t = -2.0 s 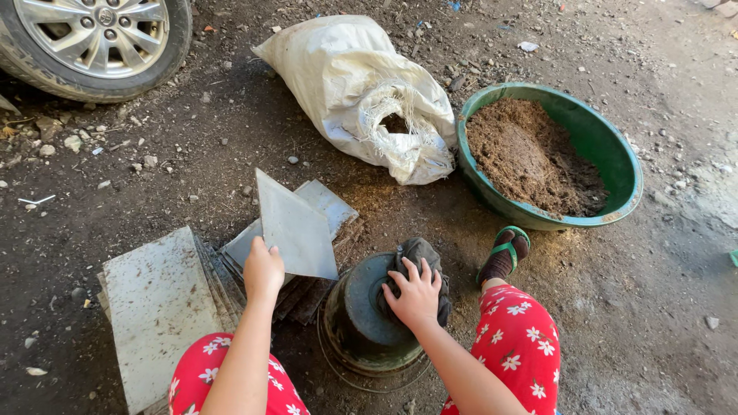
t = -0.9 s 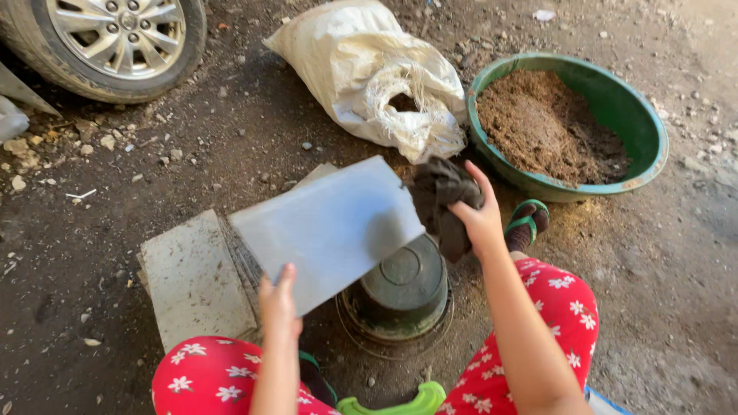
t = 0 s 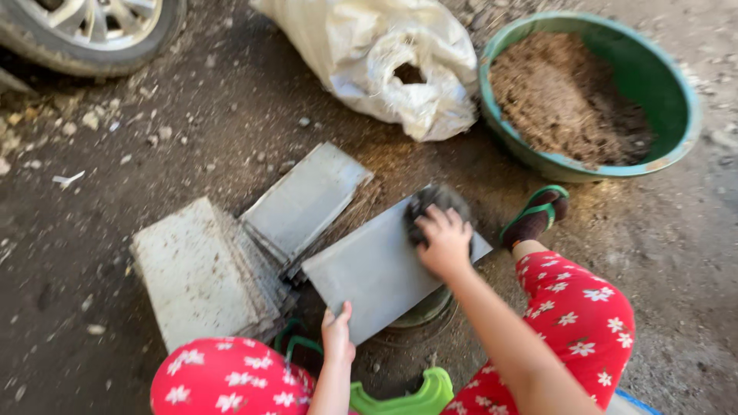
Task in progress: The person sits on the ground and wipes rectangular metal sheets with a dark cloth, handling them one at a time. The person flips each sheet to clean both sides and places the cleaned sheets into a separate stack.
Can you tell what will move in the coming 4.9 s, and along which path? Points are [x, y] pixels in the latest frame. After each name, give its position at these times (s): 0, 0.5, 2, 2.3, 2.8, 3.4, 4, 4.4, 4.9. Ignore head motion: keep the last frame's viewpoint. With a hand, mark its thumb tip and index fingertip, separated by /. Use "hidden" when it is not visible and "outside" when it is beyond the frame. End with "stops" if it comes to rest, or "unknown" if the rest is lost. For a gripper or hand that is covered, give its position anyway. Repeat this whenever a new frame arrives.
rectangular metal sheet: [390, 263] [386, 263] [392, 247] [385, 255] [384, 251] [382, 269] [390, 280] [392, 269] [391, 263]
dark cloth: [436, 217] [419, 175] [375, 271] [439, 232] [461, 182] [439, 240] [392, 231] [446, 161] [436, 204]
left hand: [348, 302]/[344, 295] [332, 284]/[331, 277] [334, 294]/[342, 288] [336, 292]/[342, 286] [344, 298]/[343, 292] [355, 280]/[318, 282] [336, 210]/[371, 191] [314, 241]/[315, 224] [370, 311]/[363, 293]
right hand: [424, 248]/[420, 223] [421, 204]/[408, 169] [374, 311]/[358, 287] [432, 268]/[423, 242] [458, 216]/[443, 188] [428, 266]/[423, 240] [402, 259]/[388, 227] [433, 191]/[418, 164] [434, 235]/[423, 209]

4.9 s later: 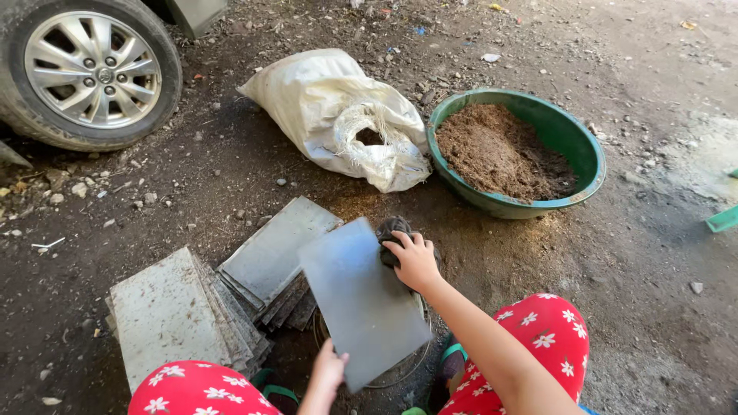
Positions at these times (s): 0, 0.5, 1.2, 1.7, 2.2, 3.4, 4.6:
rectangular metal sheet: [362, 302] [351, 293] [357, 283] [354, 294] [357, 291] [350, 296] [368, 283]
dark cloth: [395, 239] [383, 265] [336, 304] [458, 223] [321, 283] [415, 247] [427, 243]
left hand: [345, 351]/[338, 335] [325, 348]/[313, 353] [304, 343]/[294, 332] [298, 332]/[293, 329] [295, 338]/[294, 342] [301, 330]/[301, 335] [373, 383]/[376, 382]
right hand: [396, 267]/[384, 243] [383, 297]/[367, 273] [334, 345]/[313, 326] [441, 237]/[436, 212] [318, 314]/[301, 297] [409, 274]/[400, 256] [427, 255]/[424, 226]

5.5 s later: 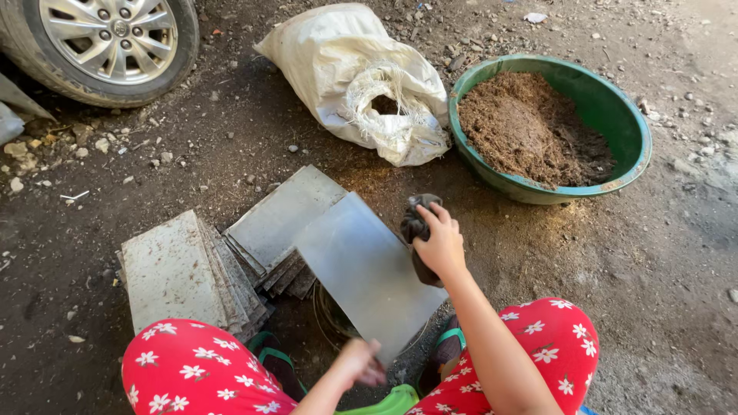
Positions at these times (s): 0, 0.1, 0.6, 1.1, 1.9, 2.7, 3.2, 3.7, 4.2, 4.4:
rectangular metal sheet: [369, 274] [363, 284] [359, 281] [376, 301] [350, 285] [342, 268] [353, 231] [341, 250] [347, 251] [338, 238]
dark cloth: [422, 228] [415, 233] [399, 253] [346, 258] [461, 199] [462, 233] [300, 210] [438, 200] [434, 259] [439, 262]
left hand: [371, 339]/[374, 349] [391, 354]/[386, 359] [320, 257]/[297, 246] [301, 290]/[294, 295] [286, 295]/[296, 297] [283, 286]/[288, 283] [282, 243]/[282, 241] [284, 285]/[283, 280] [279, 278]/[279, 274] [278, 267]/[278, 266]
right hand: [419, 241]/[419, 208] [410, 250]/[411, 213] [387, 286]/[375, 255] [334, 286]/[327, 258] [440, 213]/[438, 192] [440, 228]/[441, 207] [316, 242]/[288, 204] [436, 191]/[436, 170] [424, 249]/[429, 224] [433, 249]/[437, 228]

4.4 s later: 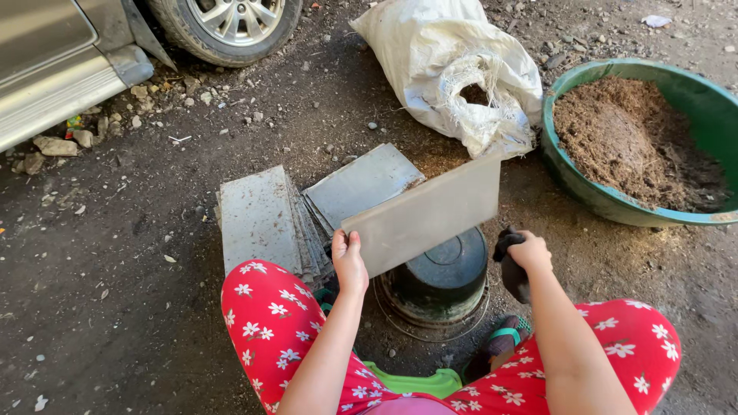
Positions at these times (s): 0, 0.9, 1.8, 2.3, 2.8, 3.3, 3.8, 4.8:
rectangular metal sheet: [424, 214] [437, 250] [428, 247] [426, 256] [410, 243] [406, 236] [432, 250] [427, 260]
dark cloth: [512, 261] [464, 237] [505, 194] [473, 199] [546, 196] [539, 196] [425, 225] [471, 195]
left hand: [357, 233]/[357, 232] [412, 298]/[406, 293] [361, 267]/[368, 269] [369, 274]/[365, 283] [425, 325]/[422, 326] [390, 252]/[380, 251] [358, 254]/[351, 260] [357, 230]/[355, 238]
right hand: [508, 246]/[516, 226] [469, 241]/[465, 213] [504, 206]/[495, 177] [457, 211]/[447, 194] [563, 184]/[561, 169] [556, 179]/[553, 165] [433, 234]/[419, 207] [465, 221]/[460, 200]

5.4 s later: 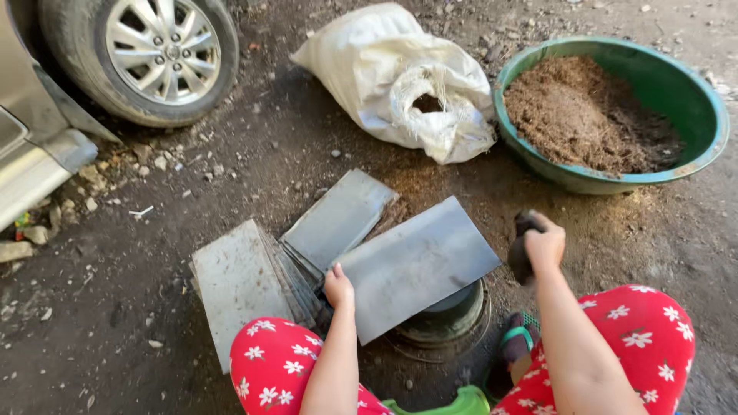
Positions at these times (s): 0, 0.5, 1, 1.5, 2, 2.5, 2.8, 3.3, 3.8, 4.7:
rectangular metal sheet: [413, 267] [394, 241] [402, 247] [398, 246] [445, 180] [471, 205] [466, 193] [465, 185] [429, 185] [427, 275]
dark cloth: [524, 244] [497, 172] [389, 215] [473, 220] [555, 142] [529, 147] [543, 125] [484, 241] [497, 220] [400, 281]
left hand: [340, 254]/[342, 261] [325, 241]/[324, 238] [324, 262]/[326, 259] [320, 262]/[322, 261] [359, 254]/[351, 238] [467, 184]/[453, 145] [452, 168]/[436, 154] [443, 155]/[431, 145] [386, 171]/[379, 152] [366, 308]/[366, 301]
right hand: [530, 226]/[531, 206] [517, 152]/[517, 128] [392, 245]/[373, 225] [483, 214]/[479, 191] [516, 143]/[507, 118] [484, 169]/[479, 153] [549, 108]/[551, 80] [490, 219]/[494, 205] [514, 205]/[515, 192] [402, 308]/[378, 288]

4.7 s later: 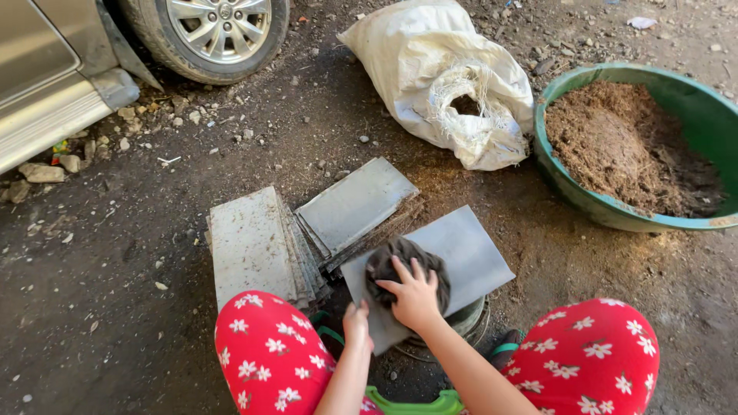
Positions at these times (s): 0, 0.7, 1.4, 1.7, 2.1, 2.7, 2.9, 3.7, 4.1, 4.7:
rectangular metal sheet: [432, 274] [370, 189] outside outside outside outside outside outside outside hidden
dark cloth: [405, 274] [455, 255] [446, 270] stops
left hand: [365, 294]/[367, 287] [305, 254]/[304, 250] [389, 223]/[389, 205] [331, 273]/[331, 254] [336, 272]/[339, 254] [328, 276]/[330, 258] [328, 278]/[330, 261] [329, 295]/[329, 278] [338, 294]/[339, 277] [353, 261]/[361, 267]
right hand: [402, 301]/[382, 277] [421, 279]/[429, 241] outside outside outside outside outside outside outside [420, 267]/[427, 238]

